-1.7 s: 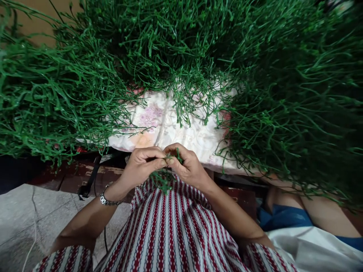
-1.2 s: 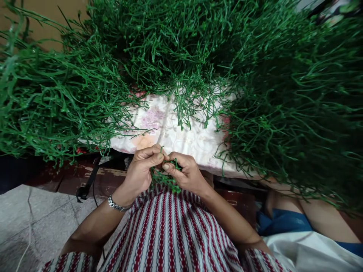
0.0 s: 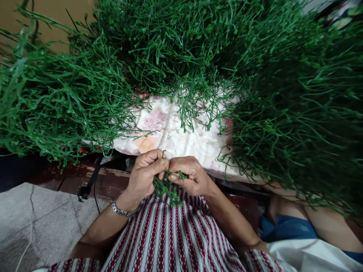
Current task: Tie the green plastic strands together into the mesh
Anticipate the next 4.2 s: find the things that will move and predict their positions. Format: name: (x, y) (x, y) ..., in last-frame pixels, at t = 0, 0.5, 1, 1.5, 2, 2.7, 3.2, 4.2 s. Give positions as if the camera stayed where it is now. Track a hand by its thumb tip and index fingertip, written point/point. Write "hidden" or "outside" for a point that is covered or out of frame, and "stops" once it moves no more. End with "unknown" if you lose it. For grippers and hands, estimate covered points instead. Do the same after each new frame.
small bunch of green plastic strands: (170, 181) (209, 153) (172, 164) (178, 166) (186, 163) (183, 163) (182, 201) (203, 219)
left hand: (163, 152)/(158, 164) (168, 144)/(162, 154) (172, 145)/(170, 154) (176, 148)/(179, 151) (179, 165)/(176, 159) (173, 163)/(176, 166) (158, 198)/(158, 213) (154, 208)/(156, 225)
right hand: (168, 183)/(170, 189) (200, 150)/(195, 154) (165, 170)/(169, 162) (174, 164)/(174, 165) (180, 166)/(182, 160) (176, 166)/(180, 168) (185, 201)/(185, 211) (199, 214)/(212, 219)

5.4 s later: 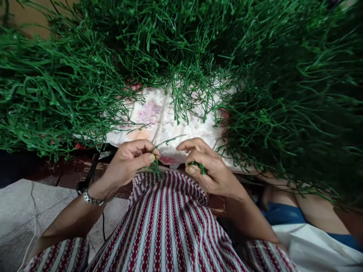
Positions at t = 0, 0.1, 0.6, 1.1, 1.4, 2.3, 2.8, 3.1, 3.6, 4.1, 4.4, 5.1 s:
small bunch of green plastic strands: (196, 166) (178, 156) (168, 159) (171, 175) (173, 182) (171, 166) (174, 185) (182, 165) (174, 157) (209, 172) (187, 151) (171, 156)
left hand: (160, 159)/(158, 161) (164, 154)/(162, 155) (163, 156)/(162, 159) (163, 171)/(161, 175) (164, 176)/(162, 180) (163, 166)/(161, 170) (159, 180)/(154, 189) (156, 169)/(150, 176) (167, 155)/(165, 161) (149, 164)/(147, 170) (165, 139)/(162, 142) (165, 138)/(158, 145)
right hand: (186, 167)/(187, 170) (176, 157)/(175, 159) (165, 164)/(172, 169) (165, 182)/(180, 184) (167, 189)/(179, 191) (171, 169)/(173, 175) (178, 183)/(178, 188) (182, 167)/(179, 171) (166, 162)/(171, 167) (196, 173)/(194, 180) (175, 152)/(171, 150) (163, 159)/(168, 164)

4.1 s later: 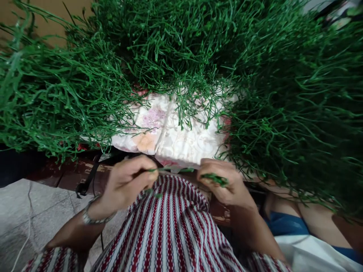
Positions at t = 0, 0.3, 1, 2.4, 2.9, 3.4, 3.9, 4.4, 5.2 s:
small bunch of green plastic strands: (211, 179) (190, 158) (174, 162) (203, 165) hidden hidden hidden hidden hidden
branching green plastic strand sprig: (184, 111) (184, 111) (184, 111) (184, 111) (184, 111) (184, 111) (180, 130) (164, 150) (172, 143)
left hand: (154, 170)/(152, 175) (170, 146)/(166, 149) (169, 145)/(162, 151) unknown
right hand: (199, 180)/(197, 187) (179, 159)/(174, 156) (167, 165)/(171, 170) (190, 165)/(189, 167) unknown

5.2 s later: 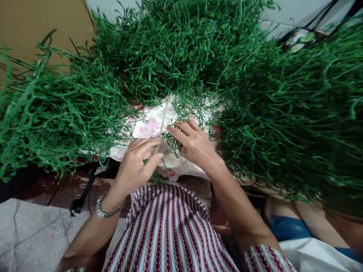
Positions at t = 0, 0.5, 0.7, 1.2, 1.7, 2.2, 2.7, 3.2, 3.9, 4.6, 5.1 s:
branching green plastic strand sprig: (167, 151) (162, 146) (162, 151) (174, 163) (174, 172) (167, 172) (172, 177) (149, 177) (169, 189) (166, 190) (180, 174)
left hand: (160, 153)/(162, 147) (153, 153)/(154, 155) (154, 160)/(154, 160) (170, 170)/(172, 168) (166, 173)/(168, 176) (158, 172)/(162, 172) (168, 175)/(167, 181) (148, 178)/(149, 182) (165, 186)/(166, 191) (161, 197)/(165, 199) (177, 175)/(176, 175)
right hand: (183, 139)/(167, 130) (187, 153)/(177, 135) (196, 150)/(191, 135) (178, 160)/(178, 153) (179, 177)/(172, 154) (174, 172)/(171, 161) (177, 178)/(176, 176) (210, 188)/(211, 197) (173, 190)/(170, 188) (199, 223)/(206, 229) (178, 182)/(181, 180)

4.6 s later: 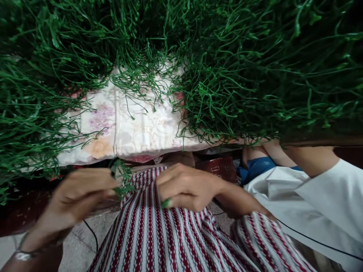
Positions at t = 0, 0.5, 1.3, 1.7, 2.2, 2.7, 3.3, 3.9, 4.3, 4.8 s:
branching green plastic strand sprig: (124, 178) (140, 155) (128, 161) (137, 148) (115, 159) (127, 150) (130, 143) (134, 149) (143, 189) (145, 197)
left hand: (117, 187)/(120, 189) (136, 157)/(136, 158) (130, 156)/(127, 160) (130, 139)/(126, 143) (105, 118)/(97, 127) (114, 119)/(109, 127) (130, 153)/(124, 153) (131, 158)/(123, 167) (133, 192)/(115, 203) (132, 202)/(119, 211)
right hand: (162, 198)/(173, 200) (135, 165)/(142, 161) (149, 152)/(146, 156) (130, 154)/(133, 148) (135, 161)/(140, 170) (126, 159)/(128, 139) (128, 149)/(134, 148) (135, 156)/(135, 158) (153, 181)/(152, 191) (147, 194)/(157, 199)

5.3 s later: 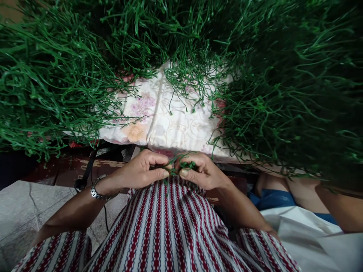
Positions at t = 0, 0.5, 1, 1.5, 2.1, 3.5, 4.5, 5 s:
branching green plastic strand sprig: (176, 167) (176, 163) (175, 197) (151, 176) (177, 153) (173, 154) (177, 152) (197, 138)
left hand: (168, 172)/(159, 178) (167, 165)/(159, 175) (160, 189)/(154, 202) (153, 175)/(147, 186) (166, 156)/(156, 164) (169, 145)/(166, 152) (171, 122)/(170, 130) (168, 115)/(167, 121)
right hand: (179, 173)/(179, 176) (176, 165)/(173, 167) (182, 191)/(185, 200) (196, 186)/(195, 189) (172, 161)/(171, 161) (168, 163)/(174, 162) (170, 163)/(178, 175) (189, 135)/(187, 139)

